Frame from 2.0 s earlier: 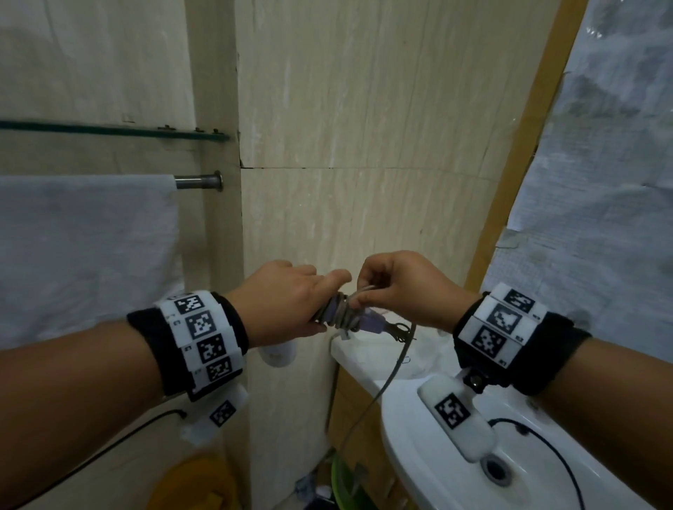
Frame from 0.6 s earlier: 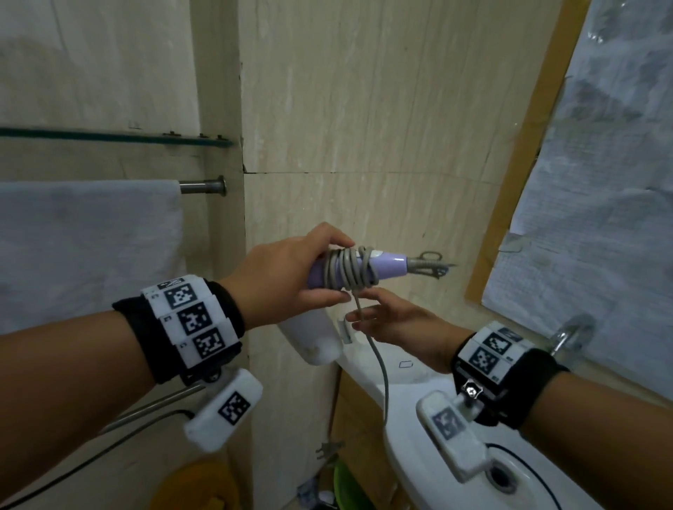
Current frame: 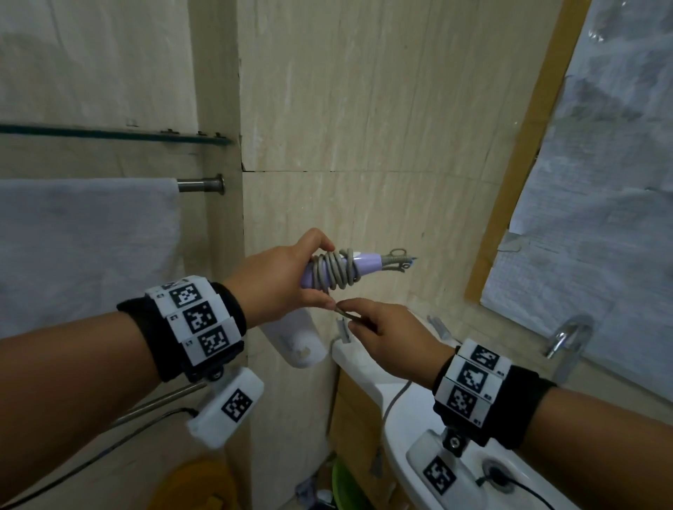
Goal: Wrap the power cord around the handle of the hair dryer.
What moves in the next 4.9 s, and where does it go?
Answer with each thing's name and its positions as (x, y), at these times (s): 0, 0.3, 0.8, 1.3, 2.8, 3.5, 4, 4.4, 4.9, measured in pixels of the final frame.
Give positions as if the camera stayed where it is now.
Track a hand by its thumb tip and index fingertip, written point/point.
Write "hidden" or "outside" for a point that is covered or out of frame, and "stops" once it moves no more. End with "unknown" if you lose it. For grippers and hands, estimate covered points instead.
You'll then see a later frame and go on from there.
white and purple hair dryer with grey cord: (319, 286) (320, 298) (295, 328) (315, 340) (319, 271) (304, 272) (300, 286) (308, 304) (308, 310)
left hand: (337, 304)/(331, 250) (335, 312)/(339, 265) (313, 330)/(320, 314) (315, 344)/(325, 320) (337, 279)/(322, 238) (318, 278)/(312, 243) (320, 298)/(315, 255) (338, 321)/(324, 273) (333, 311)/(319, 284)
right hand: (349, 314)/(333, 295) (341, 317)/(325, 311) (329, 325)/(316, 328) (347, 310)/(363, 300) (361, 321)/(338, 313) (348, 327)/(330, 325) (359, 320)/(336, 328) (356, 320)/(330, 329) (343, 311)/(329, 293)

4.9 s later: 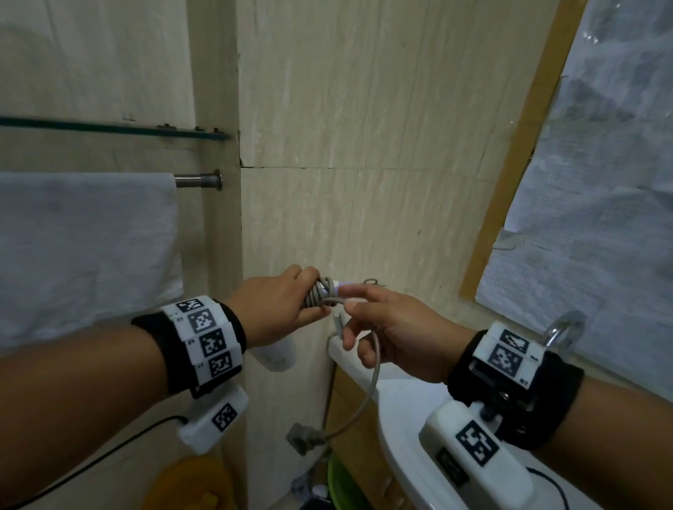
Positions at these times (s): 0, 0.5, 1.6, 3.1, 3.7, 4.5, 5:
white and purple hair dryer with grey cord: (307, 305) (293, 307) (318, 359) (315, 331) (316, 334) (316, 330) (316, 327)
left hand: (332, 306)/(317, 280) (315, 300)/(317, 264) (348, 364)/(386, 324) (347, 297)/(351, 290) (345, 346)/(340, 285) (332, 328)/(334, 279) (338, 322)/(338, 276)
right hand: (343, 305)/(329, 288) (365, 305)/(341, 290) (394, 285)/(377, 286) (335, 329)/(338, 333) (352, 300)/(349, 312) (355, 304)/(339, 292) (347, 315)/(354, 314)

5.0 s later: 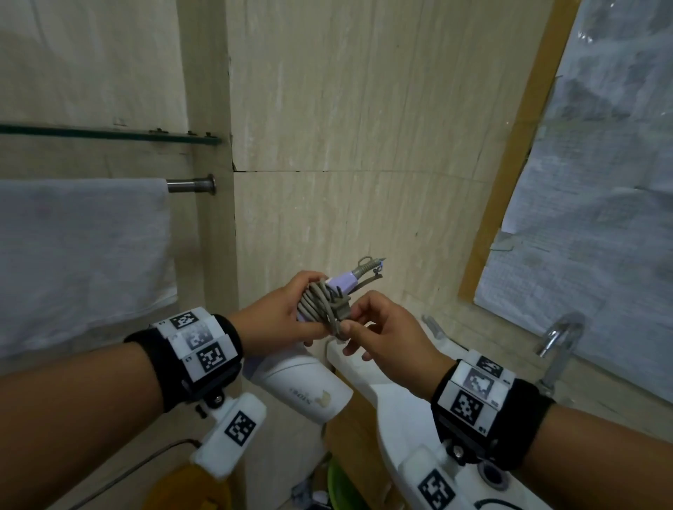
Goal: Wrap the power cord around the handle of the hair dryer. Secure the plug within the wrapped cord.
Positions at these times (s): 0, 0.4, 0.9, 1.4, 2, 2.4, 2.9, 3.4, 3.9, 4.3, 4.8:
white and purple hair dryer with grey cord: (310, 334) (307, 339) (308, 343) (308, 349) (309, 353) (310, 360) (308, 357) (310, 369) (311, 373) (313, 368) (317, 354)
left hand: (332, 329)/(333, 282) (334, 325)/(334, 294) (338, 327)/(335, 300) (338, 338)/(335, 308) (343, 355)/(330, 324) (345, 361)/(328, 334) (342, 343)/(334, 323) (362, 372)/(356, 343) (366, 366)/(357, 346) (365, 365)/(358, 349) (362, 343)/(352, 337)
right hand: (341, 322)/(349, 321) (337, 325)/(346, 319) (339, 329)/(344, 321) (337, 338)/(338, 326) (332, 333)/(348, 344) (339, 338)/(363, 349) (336, 319)/(327, 307) (325, 319)/(322, 315) (327, 348)/(319, 325) (316, 322)/(311, 305) (320, 265)/(322, 262)

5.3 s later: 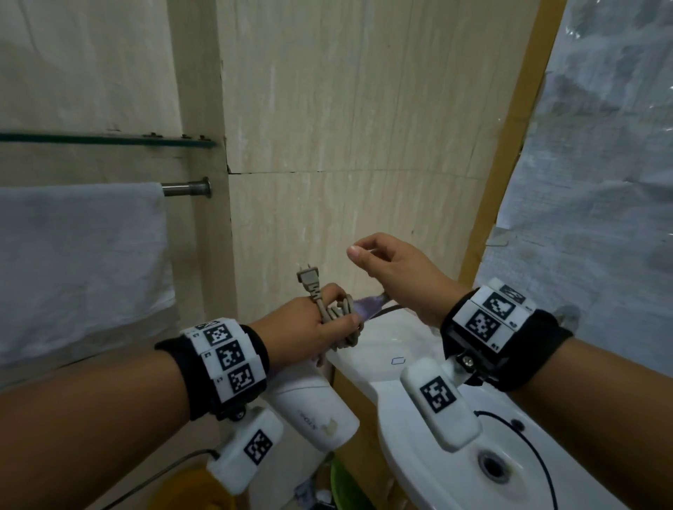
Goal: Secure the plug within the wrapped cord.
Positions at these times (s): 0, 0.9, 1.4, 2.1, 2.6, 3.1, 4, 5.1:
white and purple hair dryer with grey cord: (319, 355) (324, 337) (325, 336) (337, 328) (342, 329) (346, 329) (335, 343) (365, 342)
left hand: (366, 314)/(355, 311) (344, 265)/(343, 290) (342, 275)/(352, 286) (341, 276)/(343, 278) (342, 289)/(336, 290) (323, 283)/(321, 289) (304, 262)/(303, 273) (348, 278)/(352, 283)
right hand: (345, 245)/(347, 247) (344, 283)/(339, 288) (342, 290)/(336, 285) (348, 287)/(348, 277) (343, 300)/(349, 285) (354, 289)/(359, 278) (343, 295)/(350, 298) (386, 291)/(384, 297)

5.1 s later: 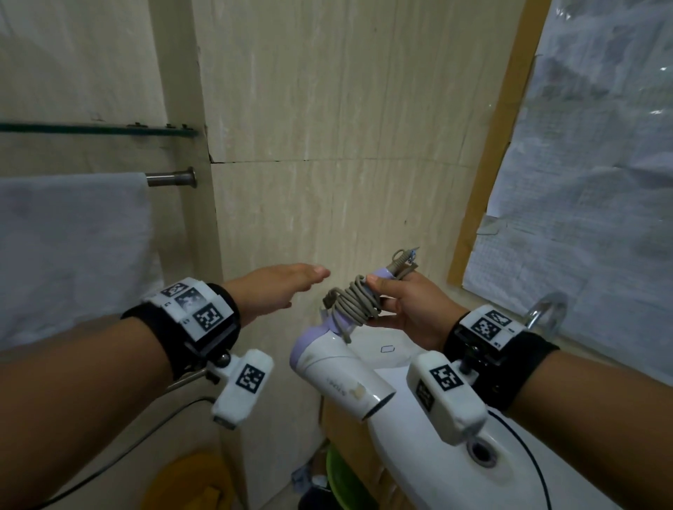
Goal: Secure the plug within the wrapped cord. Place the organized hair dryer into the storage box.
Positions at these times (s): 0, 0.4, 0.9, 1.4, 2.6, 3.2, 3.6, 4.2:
white and purple hair dryer with grey cord: (341, 328) (384, 329) (431, 337) (404, 311) (369, 303) (366, 317) (366, 320) (366, 325)
left hand: (324, 265)/(331, 270) (391, 285)/(394, 301) (444, 343)/(431, 316) (414, 311)/(408, 300) (373, 304)/(370, 296) (369, 320)/(359, 318) unknown
right hand: (362, 278)/(359, 284) (404, 277)/(394, 280) (452, 289)/(437, 288) (427, 278)/(419, 278) (426, 312)/(430, 321) (424, 318)/(422, 326) (428, 322)/(423, 327) (429, 321)/(429, 332)

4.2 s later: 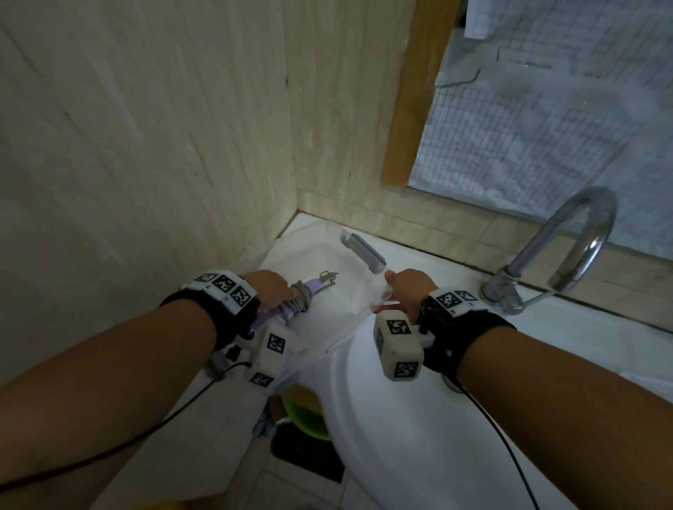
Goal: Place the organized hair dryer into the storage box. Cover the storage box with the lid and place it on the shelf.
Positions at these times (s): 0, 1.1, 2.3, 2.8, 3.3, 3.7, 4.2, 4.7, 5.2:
white and purple hair dryer with grey cord: (284, 308) (329, 319) stops
left hand: (291, 284)/(280, 290) (403, 272)/(402, 275) outside (660, 428)/(634, 432) outside/(662, 458) outside outside/(643, 413) outside (672, 305)/outside
right hand: (384, 273)/(383, 282) (403, 320)/(395, 318) outside outside outside outside outside outside outside

